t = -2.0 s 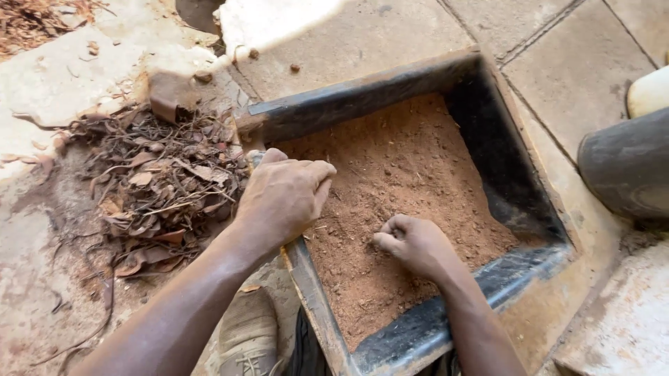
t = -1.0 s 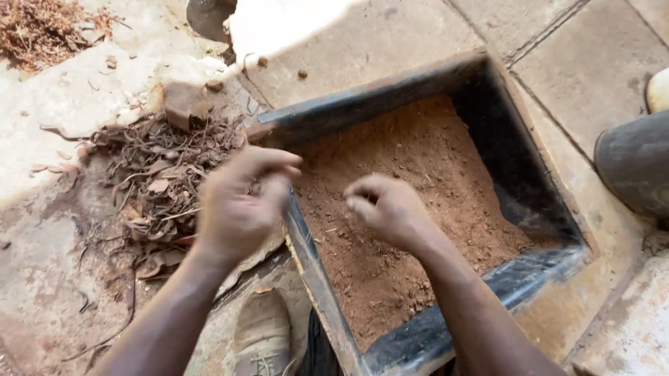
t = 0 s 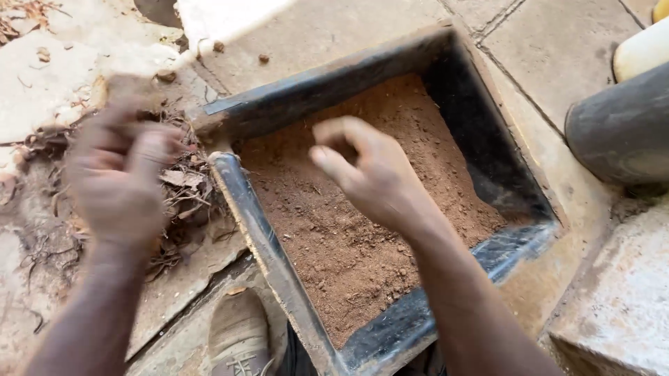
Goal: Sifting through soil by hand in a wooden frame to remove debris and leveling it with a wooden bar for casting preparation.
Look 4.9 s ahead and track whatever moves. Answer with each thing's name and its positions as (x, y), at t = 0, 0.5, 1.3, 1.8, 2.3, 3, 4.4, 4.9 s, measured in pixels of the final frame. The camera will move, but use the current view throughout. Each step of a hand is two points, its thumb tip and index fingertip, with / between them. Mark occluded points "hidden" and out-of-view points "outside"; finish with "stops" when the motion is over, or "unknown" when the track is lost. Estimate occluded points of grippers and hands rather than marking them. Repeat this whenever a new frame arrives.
thin brown twig: hidden hidden hidden hidden (462, 178) hidden (429, 118) hidden
left hand: (153, 126)/(140, 96) (307, 183)/(313, 182) (308, 185)/(314, 180) (307, 184)/(313, 183) (308, 185)/(314, 185) (308, 188)/(312, 187) (306, 195)/(311, 193) (317, 197)/(321, 197)
right hand: (320, 157)/(320, 144) (352, 251)/(343, 233) (395, 275)/(369, 266) (458, 214)/(458, 202) (423, 230)/(433, 203) (431, 207)/(431, 198) (433, 139)/(436, 129) (343, 142)/(352, 120)

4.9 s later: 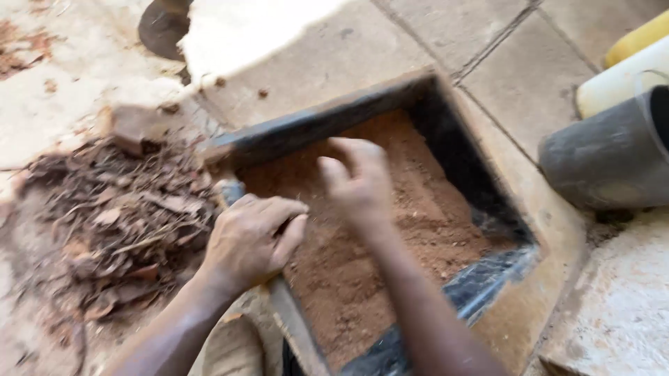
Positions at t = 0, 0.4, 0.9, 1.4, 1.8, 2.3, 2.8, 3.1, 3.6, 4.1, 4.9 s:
tiny pale straw piece: (279, 187) (275, 181) (271, 175) (275, 179) (273, 179) (257, 169) (243, 164) (235, 161) (222, 157) hidden hidden
left hand: (299, 218)/(303, 217) (282, 206)/(293, 199) (276, 199)/(288, 192) (279, 202)/(291, 196) (278, 204)/(289, 196) (265, 194)/(280, 189) (178, 165)/(155, 139) (147, 159)/(134, 125) (234, 187)/(247, 174) (101, 192)/(139, 226) (201, 148)/(225, 136)
right hand: (323, 164)/(331, 142) (319, 242)/(321, 200) (384, 201)/(380, 194) (352, 169)/(352, 170) (364, 182)/(366, 174) (347, 168)/(345, 164) (366, 157)/(367, 157) (368, 180)/(365, 168) (369, 170)/(370, 166) (207, 122)/(206, 85) (284, 192)/(279, 173)

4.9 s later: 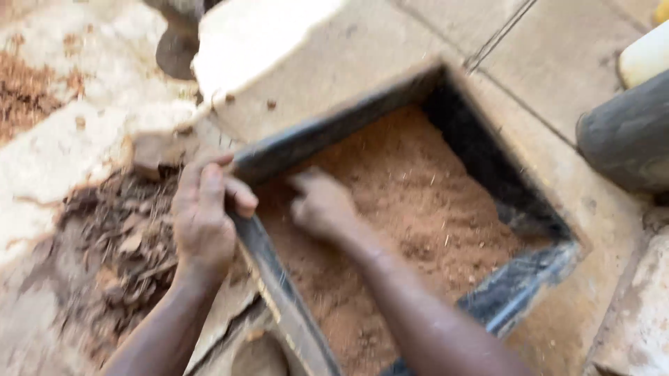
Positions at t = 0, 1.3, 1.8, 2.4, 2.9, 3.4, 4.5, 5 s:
left hand: (208, 168)/(230, 155) (234, 170)/(249, 157) (229, 177)/(245, 166) (229, 183)/(243, 169) (236, 185)/(249, 169) (239, 187)/(252, 170) (238, 190)/(255, 181) (242, 192)/(259, 181)
right hand: (298, 202)/(292, 184) (289, 267)/(275, 233) (416, 193)/(424, 174) (422, 174)/(415, 167) (453, 173)/(453, 176) (316, 158)/(330, 128) (393, 185)/(406, 167) (389, 145)/(397, 141)

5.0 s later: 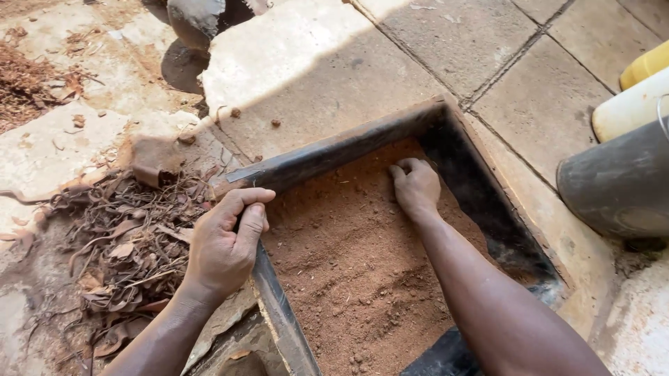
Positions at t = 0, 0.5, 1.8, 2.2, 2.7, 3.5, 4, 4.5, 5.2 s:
left hand: (257, 206)/(274, 196) (263, 200)/(279, 191) (264, 199)/(279, 190) (275, 205)/(286, 194) (259, 215)/(270, 202) (260, 205)/(271, 195) (284, 197)/(293, 186) (244, 197)/(254, 188) (261, 200)/(272, 193)
right hand: (391, 169)/(399, 166) (350, 129)/(340, 142) (375, 153)/(365, 161) (360, 173)/(391, 162) (361, 238)/(377, 201) (436, 253)/(431, 246) (468, 206)/(464, 202) (378, 177)/(377, 138) (502, 241)/(491, 240)

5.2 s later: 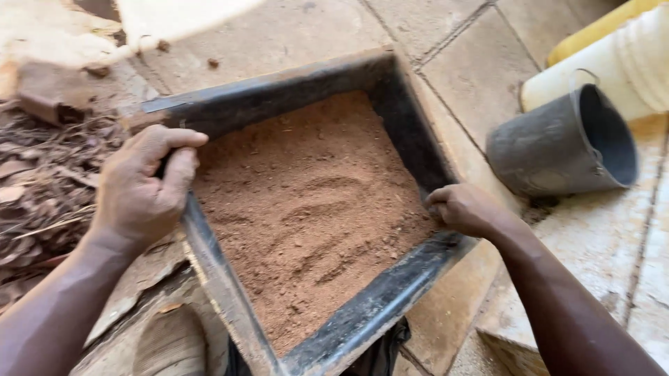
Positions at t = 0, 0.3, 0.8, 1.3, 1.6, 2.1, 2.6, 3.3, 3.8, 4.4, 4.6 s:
right hand: (440, 209)/(431, 208) (424, 237)/(443, 241) (425, 230)/(440, 233) (357, 264)/(354, 267) (214, 252)/(186, 249) (219, 253)/(213, 213) (241, 197)/(242, 191) (267, 182)/(279, 209) (375, 211)/(387, 217) (375, 188)/(375, 177) (378, 189)/(377, 175)

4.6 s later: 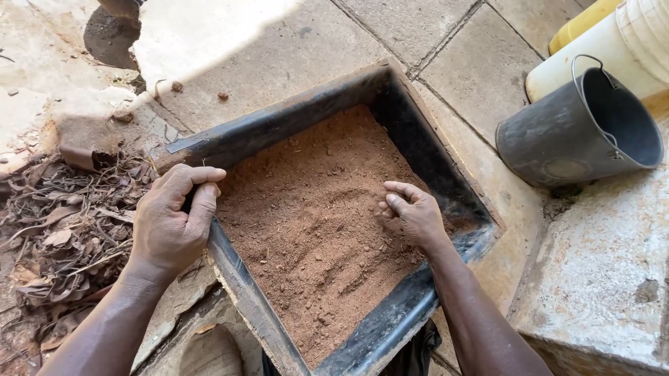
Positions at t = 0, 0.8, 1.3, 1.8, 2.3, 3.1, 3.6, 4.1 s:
left hand: (212, 182)/(223, 175) (213, 182)/(222, 174) (211, 184)/(221, 175) (208, 190)/(217, 180) (213, 187)/(220, 177) (224, 191)/(231, 182) (233, 187)/(236, 184) (237, 188)/(242, 182)
right hand: (391, 196)/(388, 183) (391, 192)/(392, 174) (373, 196)/(370, 203) (381, 195)/(386, 201) (334, 252)/(328, 218) (428, 231)/(442, 260) (435, 230)/(440, 262) (442, 230)/(444, 259)

